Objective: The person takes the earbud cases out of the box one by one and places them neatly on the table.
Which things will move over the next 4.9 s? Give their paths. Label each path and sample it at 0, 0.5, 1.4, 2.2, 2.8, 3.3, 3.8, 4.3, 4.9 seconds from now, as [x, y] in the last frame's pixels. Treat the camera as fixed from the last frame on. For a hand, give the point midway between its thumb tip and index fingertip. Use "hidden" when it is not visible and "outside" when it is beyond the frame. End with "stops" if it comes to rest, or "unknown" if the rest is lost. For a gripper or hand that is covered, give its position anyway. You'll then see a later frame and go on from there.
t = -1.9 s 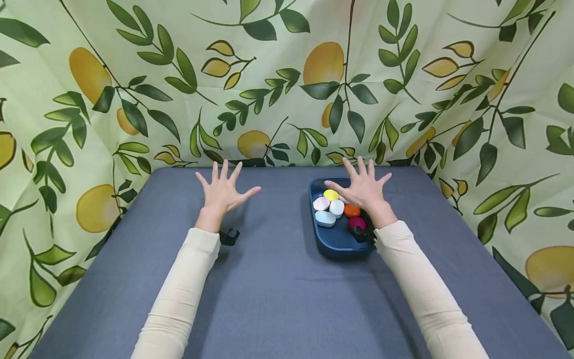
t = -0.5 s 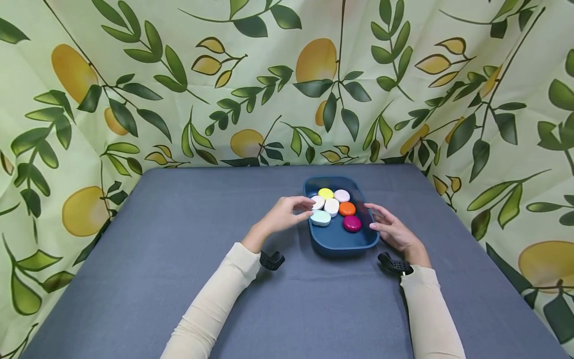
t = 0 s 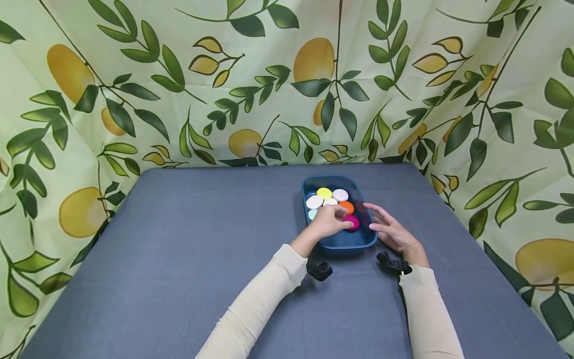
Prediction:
magenta round earbud case: [352, 223] [353, 224] [357, 222] [304, 195] [283, 199] [288, 203] stops
left hand: [354, 219] [354, 221] [358, 217] [302, 191] [281, 196] [286, 200] [284, 200] [290, 191] [322, 195]

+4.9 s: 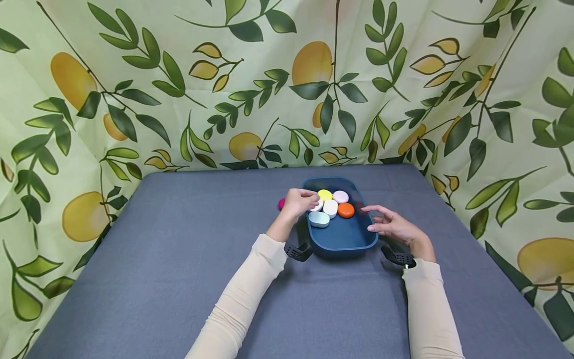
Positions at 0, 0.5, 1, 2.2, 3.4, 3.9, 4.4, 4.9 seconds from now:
light blue oval earbud case: [318, 218] [318, 218] [323, 221] [341, 236] [321, 209] [291, 203] [273, 205] [266, 204]
left hand: [321, 197] [331, 206] [331, 209] [344, 236] [324, 211] [291, 204] [274, 206] [266, 204]

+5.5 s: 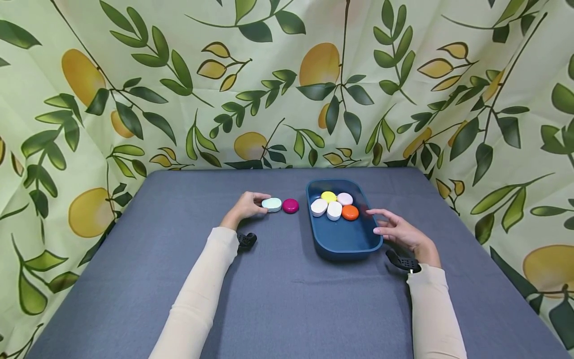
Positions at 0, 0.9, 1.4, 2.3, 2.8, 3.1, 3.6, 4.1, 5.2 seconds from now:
white oval earbud case: [334, 210] [334, 210] [334, 210] [334, 210] [334, 210] [337, 211] [340, 220] [346, 229] [351, 229]
left hand: [271, 205] [276, 195] [297, 194] [346, 214] [349, 215] [348, 220] [349, 223] [347, 226] [353, 231]

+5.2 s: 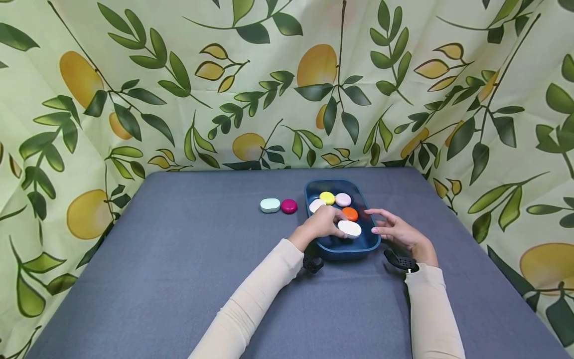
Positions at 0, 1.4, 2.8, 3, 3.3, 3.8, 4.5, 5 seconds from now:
white oval earbud case: [349, 228] [319, 205] [254, 203] [252, 202] [247, 204] stops
left hand: [352, 231] [319, 206] [254, 205] [251, 204] [246, 205] [246, 206] [247, 206] [248, 197]

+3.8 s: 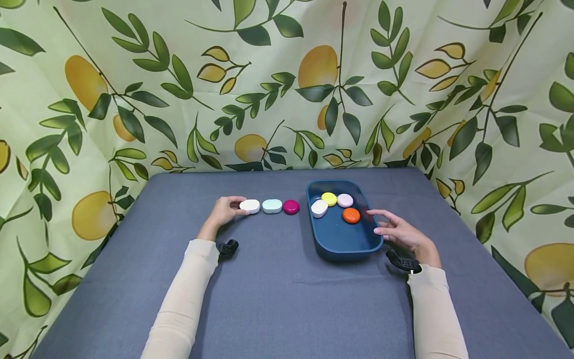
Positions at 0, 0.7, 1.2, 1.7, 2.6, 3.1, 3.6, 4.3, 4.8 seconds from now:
left hand: [248, 207] [249, 207] [250, 198] [276, 193] [333, 205] [347, 211] [358, 212] [357, 220] [358, 226]

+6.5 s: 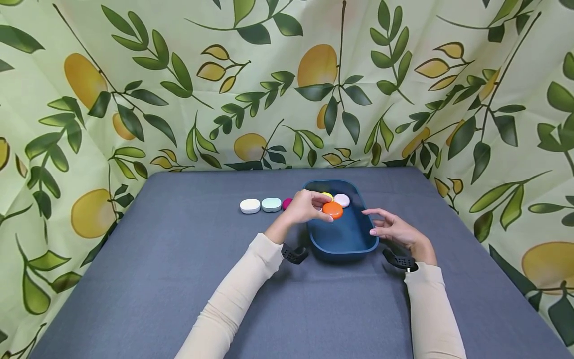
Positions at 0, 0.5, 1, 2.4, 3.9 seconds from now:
orange round earbud case: [332, 210] [310, 209] [295, 214] [293, 222] [292, 222]
left hand: [337, 212] [313, 210] [298, 215] [296, 220] [335, 209]

